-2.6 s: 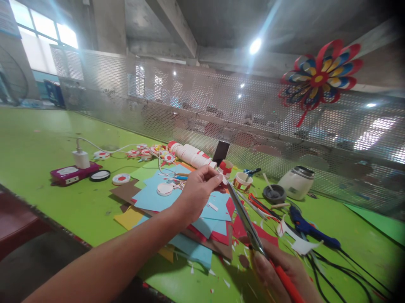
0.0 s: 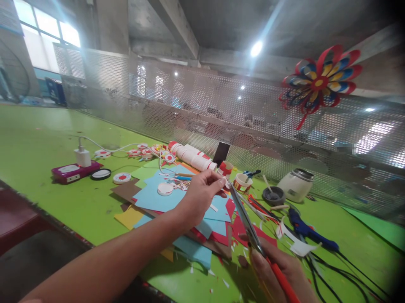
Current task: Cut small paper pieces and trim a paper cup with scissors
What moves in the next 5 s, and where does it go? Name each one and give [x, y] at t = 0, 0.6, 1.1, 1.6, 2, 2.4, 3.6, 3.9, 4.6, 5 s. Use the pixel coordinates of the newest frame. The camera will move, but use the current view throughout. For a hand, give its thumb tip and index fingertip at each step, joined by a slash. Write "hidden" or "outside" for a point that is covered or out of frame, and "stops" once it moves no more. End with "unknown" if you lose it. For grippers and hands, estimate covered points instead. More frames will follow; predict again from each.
red and yellow handled scissors: [257, 246] [257, 245] [258, 246] [258, 241] [260, 239] [258, 234] [258, 236] [254, 232] [252, 236] [256, 236]
small white paper piece: [226, 182] [226, 182] [227, 183] [230, 188] [229, 187] [228, 190] [196, 196] [194, 203] hidden hidden
left hand: [229, 179]/[226, 184] [230, 182]/[228, 186] [230, 182]/[229, 186] [233, 184]/[230, 189] [230, 185]/[229, 188] [229, 188]/[226, 191] [199, 200]/[197, 199] [196, 201]/[197, 203] [198, 193]/[198, 195] [212, 197]/[212, 199]

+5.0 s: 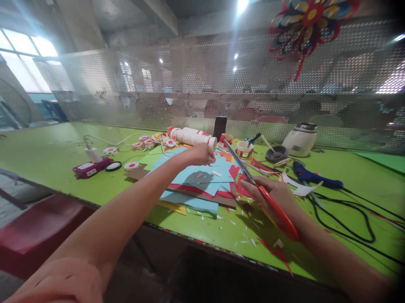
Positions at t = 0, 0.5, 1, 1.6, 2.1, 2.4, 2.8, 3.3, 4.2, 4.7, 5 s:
narrow white paper strip: [216, 174] hidden hidden [221, 159] [216, 145] hidden hidden hidden hidden hidden hidden
white rectangular paper piece: hidden hidden hidden hidden hidden hidden hidden hidden [200, 157] [201, 153] [204, 148]
left hand: [213, 163]/[214, 165] [220, 175]/[220, 175] [218, 174]/[216, 173] [219, 162]/[220, 162] [215, 145]/[215, 146] [204, 160]/[210, 161] [200, 177]/[198, 176] [198, 174]/[197, 175] [199, 161]/[198, 166] [206, 153]/[208, 153] [207, 149]/[209, 147]

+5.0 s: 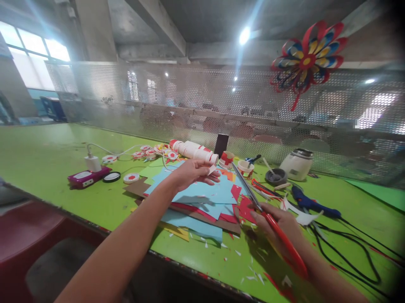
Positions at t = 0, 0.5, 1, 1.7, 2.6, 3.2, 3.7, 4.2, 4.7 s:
red and yellow handled scissors: [259, 208] [258, 187] [271, 190] [265, 198] [259, 208] [260, 212] stops
white rectangular paper piece: [211, 170] [216, 153] [242, 151] [238, 153] [228, 159] [229, 161] stops
left hand: [215, 171]/[216, 169] [223, 159]/[220, 161] [245, 154]/[246, 152] [242, 151]/[240, 155] [226, 156]/[225, 159] [227, 159]/[228, 161] stops
right hand: [254, 212]/[248, 209] [258, 199]/[252, 202] [268, 196]/[262, 201] [262, 202]/[252, 202] [252, 212]/[245, 212] [252, 214]/[242, 207] [251, 215]/[244, 211] stops

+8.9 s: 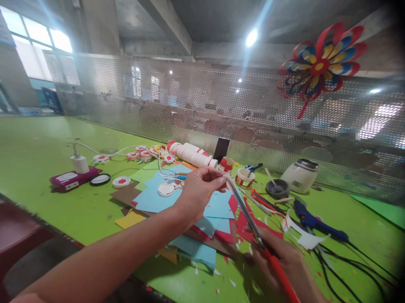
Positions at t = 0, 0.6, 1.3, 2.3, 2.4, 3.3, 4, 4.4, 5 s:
red and yellow handled scissors: [260, 241] [259, 240] [255, 237] [275, 217] [278, 217] [278, 216] [278, 214] [275, 218] [322, 208]
white rectangular paper piece: [228, 178] [229, 181] [221, 187] [251, 223] [252, 226] [255, 226] hidden hidden hidden
left hand: [229, 177]/[225, 178] [230, 180]/[224, 179] [224, 186]/[219, 182] [248, 217]/[247, 218] [250, 219]/[248, 220] [252, 242]/[249, 230] [232, 202]/[232, 204] [202, 192]/[204, 192] [222, 204]/[221, 205]
right hand: [257, 247]/[245, 237] [254, 248]/[245, 243] [253, 246]/[241, 238] [263, 227]/[257, 214] [263, 229]/[258, 213] [263, 226]/[260, 218] [266, 221]/[260, 215] [264, 223]/[265, 237] unknown

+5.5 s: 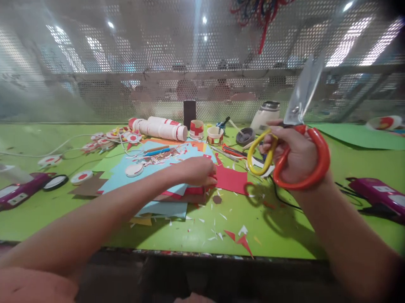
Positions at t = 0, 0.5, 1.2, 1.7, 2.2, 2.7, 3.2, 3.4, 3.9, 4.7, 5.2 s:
red and yellow handled scissors: [294, 119] [281, 119] [222, 175] [212, 181] [212, 180] [212, 188] [208, 184] [209, 181] [223, 167] [267, 132] [258, 135]
cut-open red and white paper cup: [266, 168] [266, 168] [266, 168] [266, 168] [266, 168] [276, 167] [264, 130] [247, 125] [196, 116] [225, 150] [229, 161]
left hand: [214, 181]/[212, 180] [202, 168]/[198, 171] [186, 121]/[187, 122] [225, 136]/[225, 137] [230, 133]/[226, 134] [273, 177]/[265, 170] [255, 134]/[251, 137] [234, 131]/[228, 130] [187, 128]/[188, 121] [201, 154]/[202, 155] [220, 163]/[217, 177]
right hand: [270, 128]/[272, 124] [260, 135]/[258, 132] [219, 177]/[222, 177] [215, 187]/[222, 186] [219, 189]/[222, 186] [213, 189]/[215, 182] [216, 192]/[219, 189] [216, 190]/[219, 186] [219, 171]/[217, 171] [249, 142]/[239, 128] [238, 151]/[235, 136]

